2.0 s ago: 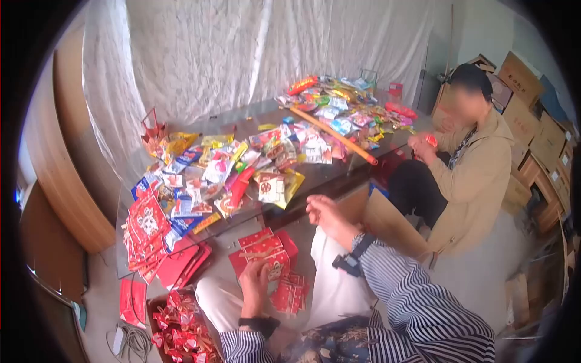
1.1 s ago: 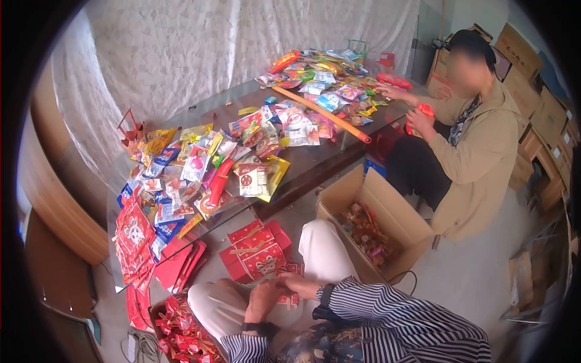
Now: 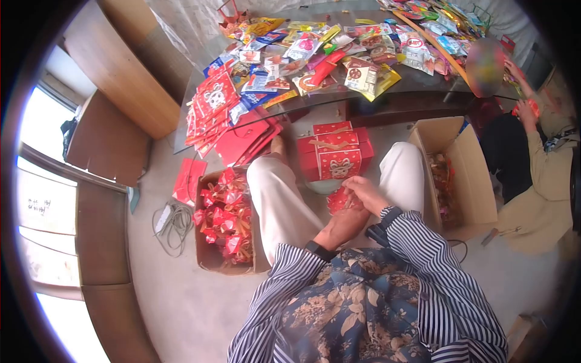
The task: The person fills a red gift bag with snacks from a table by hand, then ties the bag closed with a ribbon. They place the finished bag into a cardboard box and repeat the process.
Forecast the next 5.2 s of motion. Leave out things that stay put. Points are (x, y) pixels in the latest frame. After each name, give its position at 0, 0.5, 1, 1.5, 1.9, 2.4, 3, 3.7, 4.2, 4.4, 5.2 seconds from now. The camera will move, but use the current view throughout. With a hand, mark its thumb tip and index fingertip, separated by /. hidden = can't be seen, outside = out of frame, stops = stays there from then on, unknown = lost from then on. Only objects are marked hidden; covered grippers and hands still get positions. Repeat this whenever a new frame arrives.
stack of flat red patterned gift bags: (341, 201) (341, 201) (342, 198) (338, 200) (342, 208) (350, 211) (353, 217) (338, 218) (322, 160) (334, 141) (339, 143)
left hand: (364, 219)/(366, 216) (294, 155)/(301, 155) (261, 156)/(262, 151) (266, 148)/(267, 149) (268, 149)/(269, 148) (272, 153)/(273, 146) (272, 148)/(273, 148) (272, 154)/(273, 148) (265, 157)/(266, 153) (269, 157)/(269, 152) (271, 157)/(270, 153)
right hand: (347, 182)/(344, 185) (344, 181)/(347, 184) (343, 200)/(343, 199) (326, 185)/(328, 189) (329, 198)/(332, 203) (347, 198)/(350, 196) (357, 207)/(359, 207) (344, 204)/(346, 205) (332, 164)/(332, 164) (338, 144)/(336, 143) (353, 134)/(354, 124)

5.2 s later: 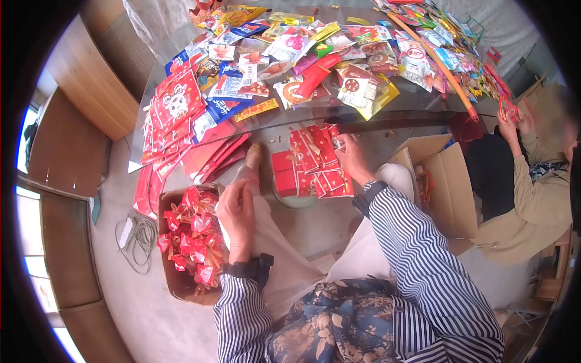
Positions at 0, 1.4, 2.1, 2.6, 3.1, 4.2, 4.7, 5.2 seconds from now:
red gift bag with cartoon print: hidden (350, 201) (333, 222) (335, 215) (323, 215) (324, 225) (337, 221) (332, 223)
left hand: (247, 189)/(245, 184) (310, 190)/(307, 182) (308, 208)/(311, 201) (329, 231)/(329, 223) (330, 231)/(319, 220) (303, 228)/(301, 225) (314, 234)/(314, 232) (313, 230)/(315, 227)
right hand: (336, 150)/(338, 139) (377, 172)/(369, 158) (352, 200)/(348, 216) (336, 224)/(331, 222) (333, 225)/(325, 218) (339, 222)/(338, 227) (340, 256)/(337, 252) (323, 241)/(317, 235)

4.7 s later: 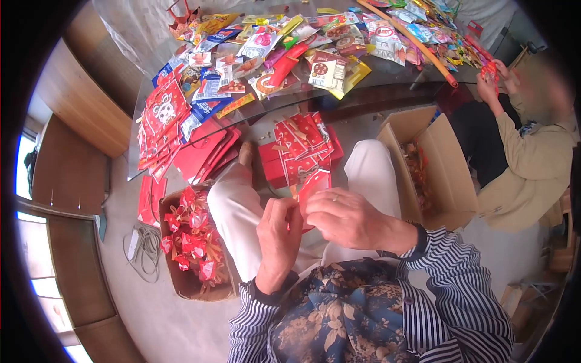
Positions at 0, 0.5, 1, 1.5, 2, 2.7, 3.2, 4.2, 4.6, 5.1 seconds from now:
red gift bag with cartoon print: (313, 191) (314, 198) (311, 201) (295, 232) (317, 238) (297, 203) (294, 185) (300, 183) (306, 190) (302, 177)
white and maroon snack packet: (327, 70) (327, 70) (327, 70) (327, 70) (327, 70) (327, 70) (328, 72) (317, 143) (307, 160) hidden
left hand: (295, 208)/(294, 205) (293, 204)/(293, 199) (287, 202)/(282, 200) (264, 244)/(259, 242) (311, 301)/(325, 285) (288, 216)/(282, 211) (291, 207)/(285, 200) (296, 195)/(294, 190) (301, 198)/(302, 192) (299, 197)/(299, 190)
right hand: (320, 225)/(315, 219) (311, 220)/(304, 214) (318, 215)/(317, 211) (313, 217)/(308, 201) (300, 207)/(282, 192) (316, 146)/(313, 145) (343, 63)/(350, 67) (336, 128)/(339, 131) (317, 153)/(324, 155) (337, 134)/(337, 134)

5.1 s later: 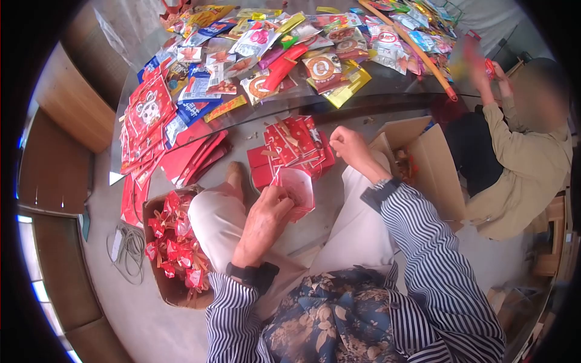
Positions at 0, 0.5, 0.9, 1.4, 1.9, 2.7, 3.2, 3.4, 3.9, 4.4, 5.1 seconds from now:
red gift bag with cartoon print: (295, 191) (300, 191) (299, 191) (295, 191) (295, 189) (290, 188) (242, 144) (240, 144) (236, 146) (233, 147) (230, 147)
small wrapped candy: hidden (320, 131) (320, 131) (317, 137) (306, 174) hidden hidden hidden hidden hidden hidden
left hand: (292, 212)/(292, 205) (293, 213)/(297, 204) (293, 210)/(295, 203) (290, 209)/(291, 203) (296, 209)/(293, 204) (284, 211)/(288, 201) (237, 164)/(235, 158) (235, 166)/(235, 159) (232, 167)/(232, 160) (232, 169)/(229, 163) (231, 170)/(230, 165)
right hand: (331, 144)/(331, 143) (318, 145)/(314, 141) (324, 151)/(318, 147) (324, 153)/(319, 147) (309, 179)/(307, 171) (319, 183)/(317, 178) (314, 183)/(312, 181) (310, 183)/(309, 182) (309, 170)/(308, 169) (269, 120)/(267, 117) (222, 112)/(223, 106)

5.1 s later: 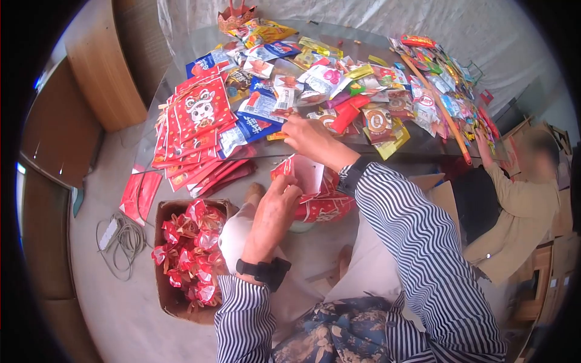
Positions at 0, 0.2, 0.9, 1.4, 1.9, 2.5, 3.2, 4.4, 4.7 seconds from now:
left hand: (298, 198)/(299, 194) (298, 200)/(300, 193) (296, 198)/(298, 192) (302, 195)/(303, 191) (293, 188)/(295, 182) (285, 188)/(287, 184) (290, 194)/(293, 190) (305, 184)/(303, 181) (308, 187)/(306, 183)
right hand: (287, 138)/(289, 133) (293, 131)/(294, 126) (321, 174)/(325, 172) (341, 181)/(341, 175) (339, 153)/(335, 139) (294, 135)/(288, 125) (366, 181)/(363, 177) (379, 193)/(374, 192) (377, 193)/(373, 191)

